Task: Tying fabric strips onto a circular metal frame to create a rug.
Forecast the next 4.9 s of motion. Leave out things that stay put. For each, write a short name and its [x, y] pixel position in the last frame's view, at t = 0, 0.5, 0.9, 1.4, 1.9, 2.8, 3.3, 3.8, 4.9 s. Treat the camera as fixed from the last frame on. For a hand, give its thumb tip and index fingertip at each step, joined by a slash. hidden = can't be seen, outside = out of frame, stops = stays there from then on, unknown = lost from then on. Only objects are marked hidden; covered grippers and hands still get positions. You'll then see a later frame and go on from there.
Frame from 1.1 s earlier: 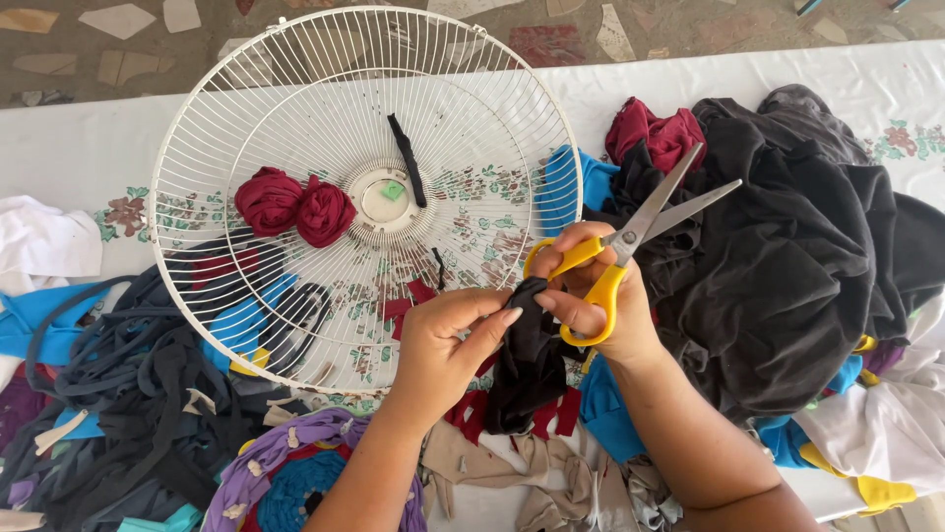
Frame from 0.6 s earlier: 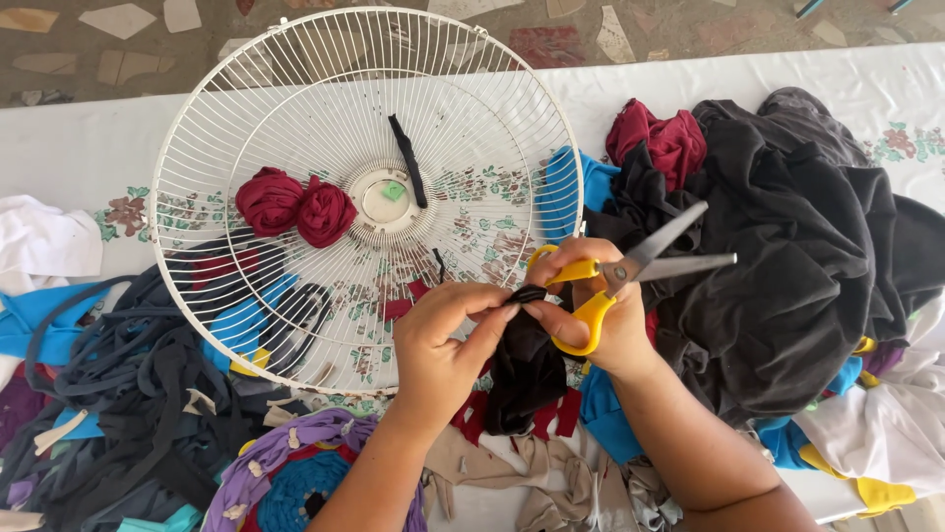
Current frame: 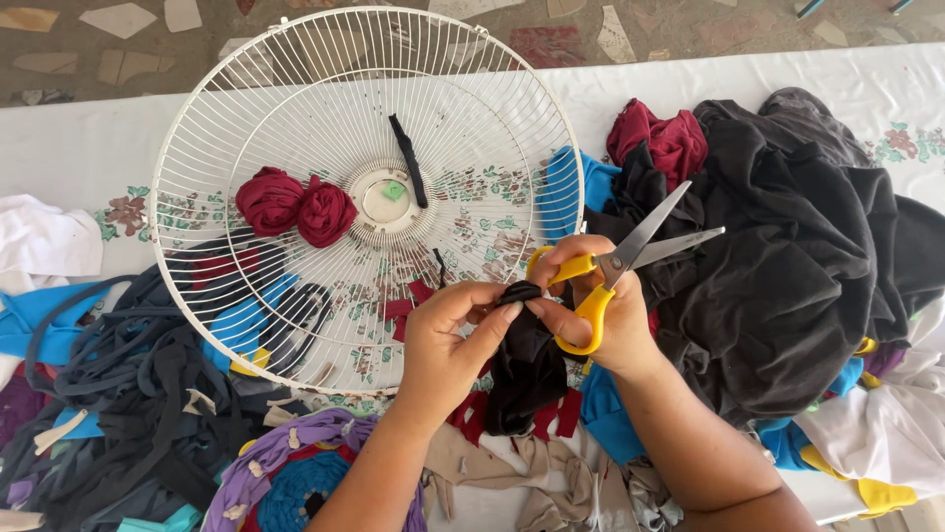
yellow-handled scissors: [613, 266] [607, 263] [599, 280] [603, 257] [532, 282] [546, 281] [583, 250] [580, 271] [605, 277]
black fabric piece: [526, 356] [525, 355] [525, 357] [526, 355] [509, 357] [502, 360] [522, 356] [521, 360] [520, 366]
left hand: [513, 310]/[507, 298] [507, 305]/[496, 290] [507, 307]/[501, 294] [506, 308]/[505, 292] [464, 291]/[462, 271] [444, 280]/[438, 259] [508, 306]/[502, 292] [501, 304]/[501, 286] [517, 322]/[522, 308]
right hand: [533, 311]/[555, 261] [524, 312]/[550, 256] [522, 306]/[551, 260] [530, 309]/[547, 253] [520, 346]/[517, 266] [532, 327]/[532, 267] [530, 310]/[539, 253] [521, 309]/[534, 261] [534, 315]/[556, 267]

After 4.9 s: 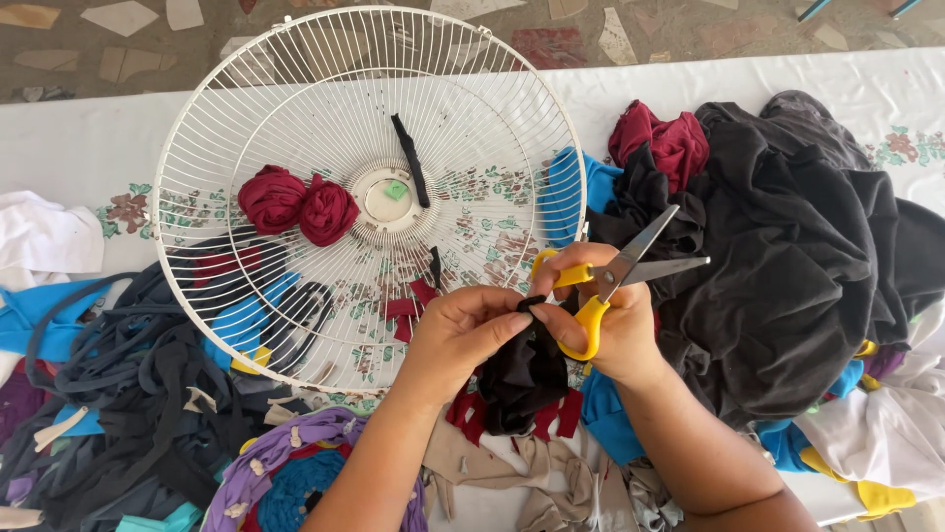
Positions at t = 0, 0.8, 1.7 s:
yellow-handled scissors: [608, 276] [604, 242] [584, 252]
left hand: [519, 321]/[524, 307] [508, 307]/[510, 295] [512, 303]/[501, 283]
right hand: [536, 314]/[559, 266] [550, 295]/[558, 243] [533, 294]/[545, 255]

